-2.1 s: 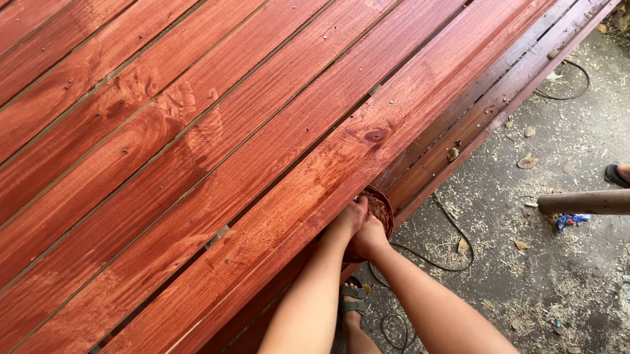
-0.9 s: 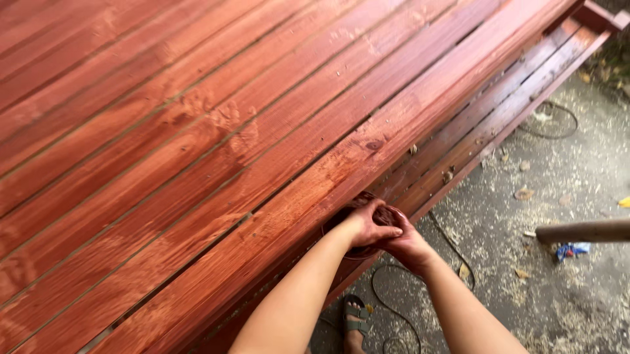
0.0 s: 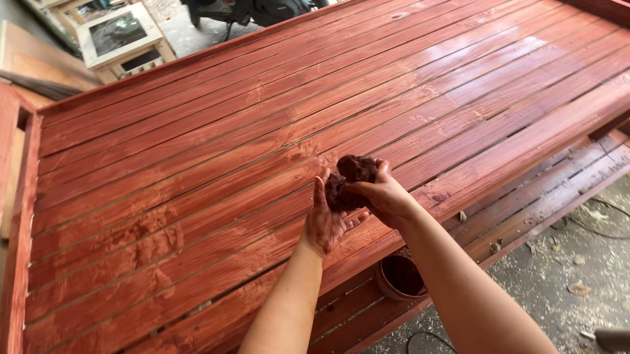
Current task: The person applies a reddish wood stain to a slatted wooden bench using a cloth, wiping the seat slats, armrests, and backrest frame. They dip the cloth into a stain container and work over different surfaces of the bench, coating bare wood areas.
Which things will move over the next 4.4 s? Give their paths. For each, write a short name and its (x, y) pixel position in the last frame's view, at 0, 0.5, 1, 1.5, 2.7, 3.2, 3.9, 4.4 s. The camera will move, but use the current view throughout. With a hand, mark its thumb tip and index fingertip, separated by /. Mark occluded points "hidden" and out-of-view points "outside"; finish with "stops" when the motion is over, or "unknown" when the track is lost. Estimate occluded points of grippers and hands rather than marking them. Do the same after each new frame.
stain-soaked reddish-brown cloth: (349, 182) (397, 181) (500, 143) (538, 111) outside (547, 58) (578, 75) (541, 86)
left hand: (322, 182)/(335, 169) (379, 168)/(380, 164) (473, 128)/(477, 127) (498, 82)/(503, 86) outside (569, 68)/(551, 59) (573, 61)/(551, 58) (554, 85)/(538, 82)
right hand: (353, 184)/(371, 162) (411, 175)/(406, 170) (521, 136)/(522, 125) (583, 71)/(581, 72) outside outside/(609, 27) outside/(622, 28) (605, 20)/(592, 33)

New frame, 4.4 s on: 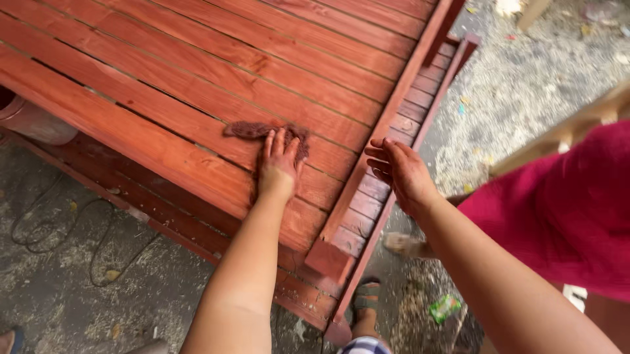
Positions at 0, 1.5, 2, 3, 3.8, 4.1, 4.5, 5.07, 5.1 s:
stain-soaked reddish-brown cloth: (282, 141) (333, 59) (375, 45) outside outside outside outside outside outside
left hand: (304, 159)/(295, 139) (310, 44)/(329, 38) (394, 47)/(379, 40) outside outside outside outside outside outside
right hand: (388, 144)/(371, 146) (360, 47)/(352, 48) (428, 0)/(417, 4) outside outside outside outside outside outside

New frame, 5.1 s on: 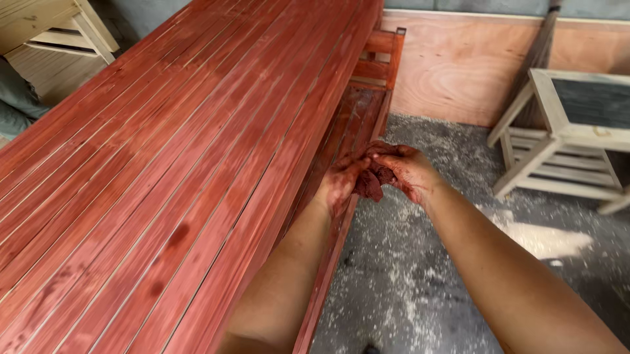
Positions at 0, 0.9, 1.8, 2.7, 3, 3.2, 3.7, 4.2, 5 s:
stain-soaked reddish-brown cloth: (371, 178) (368, 75) (342, 54) (363, 27) (342, 60) (342, 60) (355, 29) (341, 54) (317, 92)
left hand: (363, 163)/(369, 160) (361, 70)/(362, 75) (343, 66)/(343, 54) (369, 32)/(370, 30) (351, 65)/(354, 59) (350, 68)/(352, 62) (365, 28)/(366, 25) (350, 58)/(350, 56) (326, 96)/(325, 91)
right hand: (375, 155)/(372, 153) (379, 64)/(379, 58) (367, 45)/(362, 45) (379, 42)/(379, 41) (370, 40)/(370, 37) (367, 40)/(367, 38) (370, 25)/(368, 23) (339, 45)/(337, 41) (334, 50)/(333, 44)

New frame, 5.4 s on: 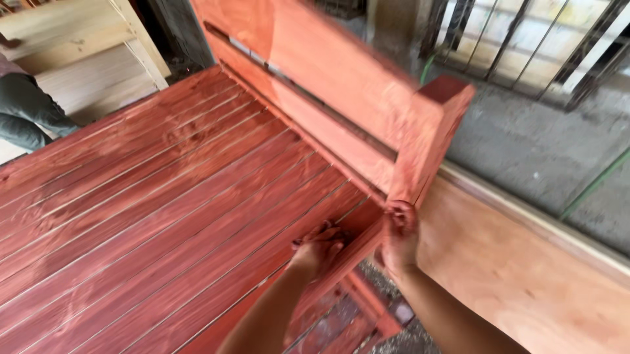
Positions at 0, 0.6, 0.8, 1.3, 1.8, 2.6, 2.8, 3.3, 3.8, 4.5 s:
stain-soaked reddish-brown cloth: (326, 238) (333, 187) (369, 105) (352, 85) (282, 32) (345, 51) (372, 79) (390, 106) (321, 81) (338, 94)
left hand: (340, 245)/(345, 237) (321, 162)/(322, 153) (371, 82)/(373, 64) (371, 60)/(371, 55) outside (369, 64)/(366, 47) (409, 98)/(404, 75) (412, 122)/(409, 97) (306, 53)/(301, 36) (331, 76)/(318, 55)
right hand: (387, 211)/(390, 205) (434, 136)/(445, 124) (440, 107)/(455, 90) (371, 46)/(381, 35) (341, 47)/(348, 38) (370, 16)/(378, 15) (404, 32)/(405, 46) (406, 69)/(400, 75) (379, 85)/(390, 76) (376, 76)/(380, 59)

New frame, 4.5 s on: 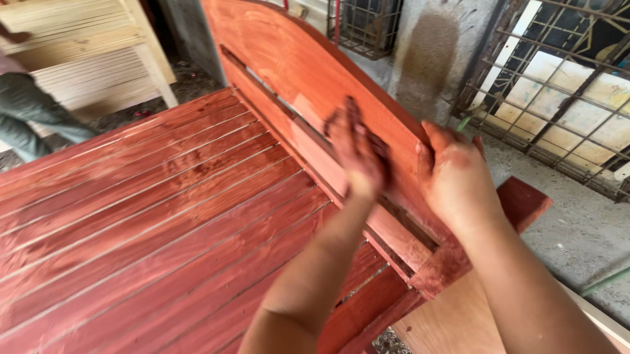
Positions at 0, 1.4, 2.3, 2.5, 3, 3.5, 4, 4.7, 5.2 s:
stain-soaked reddish-brown cloth: (366, 148) (308, 137) (414, 200) (450, 223) (357, 89) (460, 221) (483, 143) (491, 173) (491, 199)
left hand: (360, 127)/(347, 102) (286, 95)/(279, 82) (426, 194)/(406, 168) (461, 226)/(448, 193) (364, 81)/(376, 79) (487, 190)/(496, 181) (512, 170)/(499, 155) (479, 213)/(490, 191) (476, 227)/(502, 198)
right hand: (418, 142)/(423, 123) (408, 163)/(428, 120) (504, 166)/(512, 141) (527, 170)/(510, 152) (530, 172)/(488, 159) (562, 183)/(501, 168) (545, 191)/(498, 175) (538, 205)/(506, 193) (511, 217)/(488, 207)

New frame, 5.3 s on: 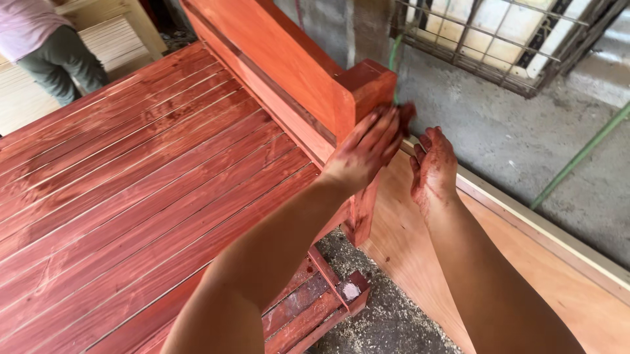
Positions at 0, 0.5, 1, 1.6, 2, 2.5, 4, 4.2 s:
stain-soaked reddish-brown cloth: (400, 118) (350, 207) (407, 100) (350, 197) (386, 65) (340, 156) (348, 155) (341, 155)
left hand: (385, 152)/(403, 123) (371, 220)/(385, 200) (377, 122)/(391, 95) (371, 211)/(388, 198) (366, 102)/(372, 70) (367, 174)/(346, 150) (363, 167)/(347, 139) (348, 172)/(351, 153)
right hand: (437, 130)/(429, 129) (443, 178)/(432, 176) (441, 144)/(424, 142) (439, 165)/(424, 165) (424, 130)/(412, 125) (440, 153)/(423, 151) (414, 155)/(392, 159) (394, 174)/(388, 173)

